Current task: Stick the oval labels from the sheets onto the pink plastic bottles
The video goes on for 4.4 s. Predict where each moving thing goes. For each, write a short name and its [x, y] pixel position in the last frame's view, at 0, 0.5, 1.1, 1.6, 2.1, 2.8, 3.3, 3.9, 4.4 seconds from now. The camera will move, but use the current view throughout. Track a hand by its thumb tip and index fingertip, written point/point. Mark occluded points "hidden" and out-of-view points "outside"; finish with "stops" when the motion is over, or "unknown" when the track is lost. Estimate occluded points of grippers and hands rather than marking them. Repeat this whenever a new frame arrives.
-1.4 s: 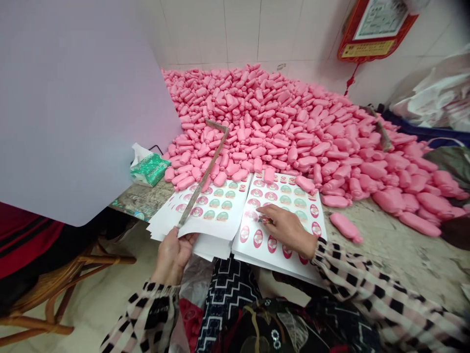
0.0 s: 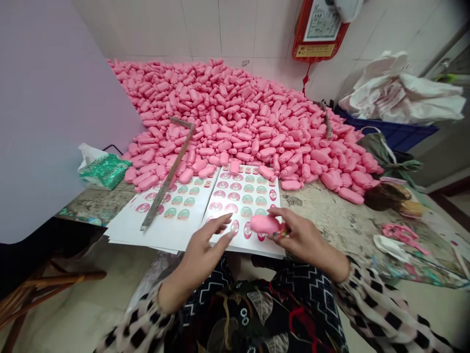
pink plastic bottle: [265, 225] [253, 236] hidden hidden hidden hidden hidden [256, 189] [259, 198]
pink oval label: [272, 194] [272, 194] [272, 194] [272, 194] [272, 194] [272, 194] [271, 193] [271, 191] [260, 200]
left hand: [230, 240]/[231, 223] [269, 239]/[268, 233] [270, 201]/[267, 197] [270, 201]/[266, 195] [270, 202]/[268, 194] [273, 205]/[273, 190] [275, 208]/[275, 186] [254, 172]/[267, 182] [249, 179]/[268, 189]
right hand: [275, 235]/[270, 213] [278, 223]/[270, 217] [281, 191]/[280, 192] [281, 192]/[280, 194] [281, 193]/[280, 194] [279, 193]/[280, 196] [276, 190]/[280, 194] [279, 189]/[281, 192] [268, 197]/[270, 201]

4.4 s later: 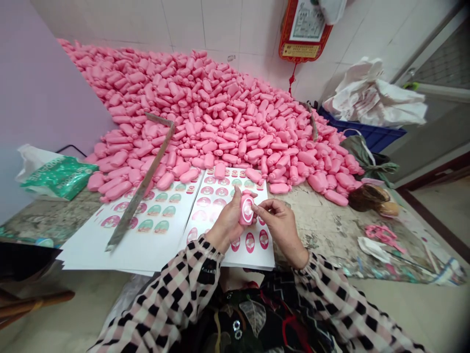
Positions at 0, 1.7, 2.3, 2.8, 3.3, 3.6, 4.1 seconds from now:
pink plastic bottle: [279, 188] [278, 189] [236, 290] [263, 234] stops
right hand: [256, 206]/[259, 211] [285, 197]/[280, 188] [254, 299]/[236, 281] [273, 212]/[271, 212] [271, 215]/[271, 216] [269, 214]/[272, 218] [271, 210]/[274, 214]

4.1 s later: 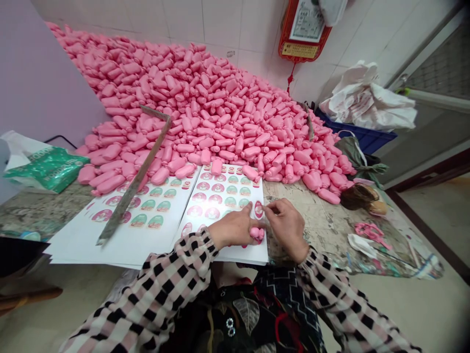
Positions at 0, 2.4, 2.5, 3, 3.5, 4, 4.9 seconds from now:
pink plastic bottle: hidden hidden [273, 184] [235, 250] [253, 246] [252, 243] [254, 255]
right hand: [266, 207]/[268, 211] [277, 185]/[274, 179] [279, 192]/[279, 184] [249, 257]/[245, 244] [273, 232]/[270, 233] [270, 233]/[268, 234] [265, 230]/[270, 237]

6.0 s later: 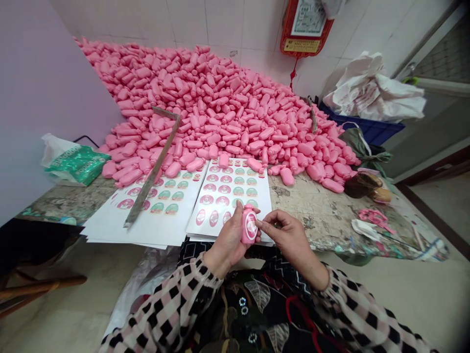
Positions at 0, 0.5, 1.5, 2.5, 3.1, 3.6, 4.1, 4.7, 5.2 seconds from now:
pink plastic bottle: [286, 176] [286, 176] [286, 176] [286, 176] [287, 173] [271, 200] [233, 225] [253, 248] [253, 248]
pink oval label: [250, 227] [250, 226] [254, 236] [252, 238] hidden hidden hidden hidden hidden
left hand: [239, 202]/[257, 212] [239, 203]/[257, 211] [257, 253]/[263, 223] [249, 216]/[265, 232] unknown
right hand: [259, 222]/[264, 227] [257, 223]/[262, 228] [257, 224]/[255, 214] [256, 225]/[255, 214] [284, 176]/[290, 171] [271, 202]/[271, 192] [264, 219]/[260, 219] [262, 217]/[263, 219] [263, 215]/[263, 218]

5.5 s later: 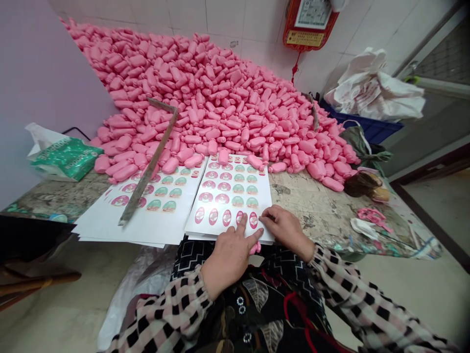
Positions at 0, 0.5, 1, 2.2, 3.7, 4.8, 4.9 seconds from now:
pink plastic bottle: [254, 247] [256, 248] [254, 247] [239, 232] hidden hidden hidden
pink plastic bottle: [278, 167] [278, 167] [278, 167] [278, 167] [279, 173] [232, 226] [232, 227]
pink oval label: [253, 220] [254, 220] [259, 211] [240, 234] hidden hidden hidden
left hand: [248, 249]/[261, 230] [248, 248]/[263, 227] [251, 248]/[261, 229] [229, 211]/[249, 225] [178, 291]/[181, 300] [234, 231]/[231, 215] [233, 230]/[231, 217]
right hand: [263, 218]/[263, 220] [258, 216]/[263, 221] [262, 207]/[270, 213] [245, 229]/[251, 233] [283, 178]/[283, 174] [250, 215]/[250, 217] [250, 215]/[250, 218]

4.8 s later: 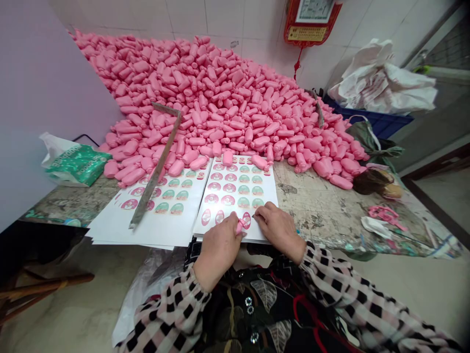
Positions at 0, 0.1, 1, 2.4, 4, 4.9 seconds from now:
pink plastic bottle: [239, 227] [239, 228] [247, 248] [245, 231] hidden hidden
pink plastic bottle: [260, 163] [260, 163] [260, 163] [260, 163] [256, 172] [209, 226]
pink oval label: [246, 221] [246, 221] [246, 221] [246, 232] hidden hidden
left hand: [242, 232]/[238, 216] [241, 231]/[238, 218] [245, 252]/[257, 226] [241, 205]/[256, 211] [184, 297]/[178, 308] [210, 220]/[212, 210]
right hand: [257, 215]/[257, 218] [257, 216]/[257, 219] [252, 216]/[256, 220] [254, 224]/[259, 228] [261, 183]/[263, 175] [224, 236]/[226, 222]

